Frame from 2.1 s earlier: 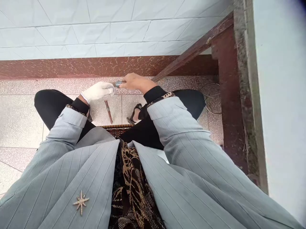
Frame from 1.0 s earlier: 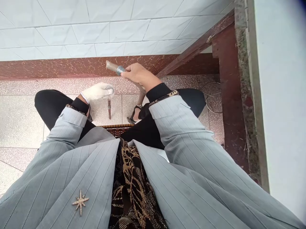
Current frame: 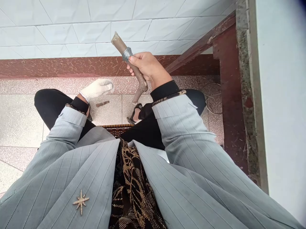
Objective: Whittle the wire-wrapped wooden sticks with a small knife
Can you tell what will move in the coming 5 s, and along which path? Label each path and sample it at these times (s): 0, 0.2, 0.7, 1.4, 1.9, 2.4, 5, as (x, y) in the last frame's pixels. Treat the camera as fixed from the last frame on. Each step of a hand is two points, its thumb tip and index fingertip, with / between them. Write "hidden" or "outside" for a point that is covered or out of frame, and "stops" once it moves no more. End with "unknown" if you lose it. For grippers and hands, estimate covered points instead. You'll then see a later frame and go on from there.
thick crooked wire-wrapped stick: (134, 67) (129, 69) (123, 92) (136, 70) (127, 78) (124, 96) (125, 81)
thin dark wire-wrapped stick: (102, 104) (102, 100) (103, 109) (99, 96) (107, 102) (104, 98) (114, 90)
left hand: (115, 86)/(112, 91) (115, 91)/(113, 95) (111, 86)/(110, 89) (106, 80)/(106, 84) (112, 91)/(112, 94) (110, 86)/(111, 89) (102, 83)/(99, 87)
right hand: (123, 58)/(128, 64) (121, 70)/(125, 73) (120, 98)/(122, 99) (132, 66)/(129, 73) (125, 82)/(128, 83) (120, 102)/(128, 100) (117, 83)/(114, 83)

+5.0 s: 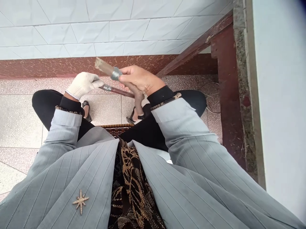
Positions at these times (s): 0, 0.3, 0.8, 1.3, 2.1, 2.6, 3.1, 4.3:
thick crooked wire-wrapped stick: (124, 81) (117, 81) (116, 80) (120, 73) (118, 73) (121, 70) (119, 70) (113, 80)
thin dark wire-wrapped stick: (113, 90) (108, 88) (107, 86) (109, 78) (108, 77) (106, 74) (108, 79) (107, 91)
left hand: (101, 83)/(98, 87) (101, 81)/(99, 85) (98, 73)/(98, 78) (111, 75)/(109, 73) (107, 75)/(106, 72) (106, 70)/(104, 69) (109, 74)/(106, 72) (104, 67)/(104, 65)
right hand: (115, 83)/(113, 83) (107, 86)/(109, 78) (106, 83)/(108, 76) (108, 74)/(111, 70) (109, 73)/(111, 72) (110, 69)/(112, 69) (110, 74)/(112, 68) (104, 86)/(107, 83)

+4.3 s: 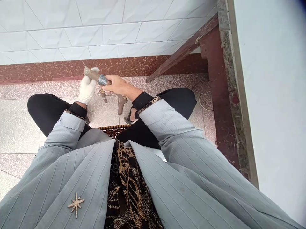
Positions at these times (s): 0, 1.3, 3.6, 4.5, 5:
thick crooked wire-wrapped stick: (108, 83) (123, 66) (116, 78) (119, 68) (118, 94)
thin dark wire-wrapped stick: (102, 93) (115, 90) (116, 101) (90, 107) (115, 104)
left hand: (99, 70)/(99, 68) (105, 93)/(109, 89) (107, 84)/(108, 75) (107, 85)/(107, 88) (109, 88)/(110, 91)
right hand: (100, 89)/(102, 85) (114, 60)/(115, 60) (109, 82)/(110, 76) (114, 72)/(116, 73) (119, 98)/(119, 100)

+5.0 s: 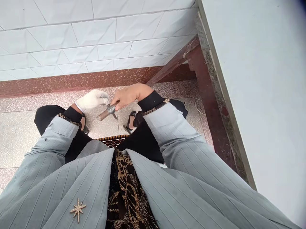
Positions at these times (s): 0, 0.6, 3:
thick crooked wire-wrapped stick: (116, 106) (118, 88) (115, 86)
thin dark wire-wrapped stick: (114, 114) (88, 114) hidden
right hand: (117, 109)/(117, 111) (117, 93)/(118, 94) (108, 81)/(106, 84)

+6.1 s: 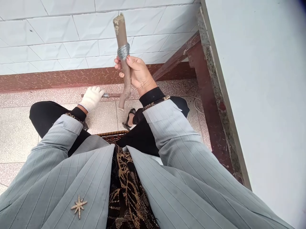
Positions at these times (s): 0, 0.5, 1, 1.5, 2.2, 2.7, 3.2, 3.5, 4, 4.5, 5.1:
thick crooked wire-wrapped stick: (126, 65) (125, 63) (117, 69) (113, 80) (119, 100) (124, 69) (119, 83) (118, 76) (117, 77) (116, 78) (115, 82)
thin dark wire-wrapped stick: (105, 95) (94, 99) hidden hidden (104, 111) (109, 104) (97, 99) (97, 90) (106, 84) (103, 94) (103, 92)
left hand: (100, 98)/(104, 94) (89, 95)/(88, 92) unknown
right hand: (122, 55)/(119, 59) (122, 51)/(116, 58) (114, 62)/(111, 67) (105, 73)/(105, 78) (117, 102)/(118, 102) (119, 72)/(119, 75) (115, 85)/(111, 87) (114, 64)/(109, 74) (113, 65)/(108, 73) (110, 67)/(107, 75) (107, 75)/(108, 79)

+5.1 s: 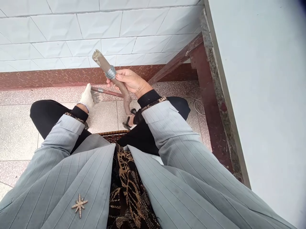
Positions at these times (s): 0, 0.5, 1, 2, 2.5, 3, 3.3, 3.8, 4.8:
thick crooked wire-wrapped stick: (117, 81) (116, 82) (119, 77) (120, 92) (122, 82) (124, 66) (137, 54) (120, 67) (127, 63)
thin dark wire-wrapped stick: (104, 91) (106, 95) (109, 99) (101, 91) (93, 86) (103, 99) (105, 97) (116, 92) hidden
left hand: (96, 78)/(101, 89) (103, 84)/(102, 77) (111, 105)/(114, 95) (106, 87)/(107, 85) (94, 82)/(97, 80) (101, 101)/(105, 98) (94, 103)/(96, 101) (116, 78)/(116, 74) (111, 80)/(110, 84)
right hand: (110, 74)/(110, 78) (112, 75)/(110, 80) (115, 67)/(112, 74) (114, 89)/(111, 94) (115, 75)/(114, 81) (122, 55)/(120, 61) (139, 39)/(127, 48) (117, 58)/(113, 63) (118, 58)/(119, 67)

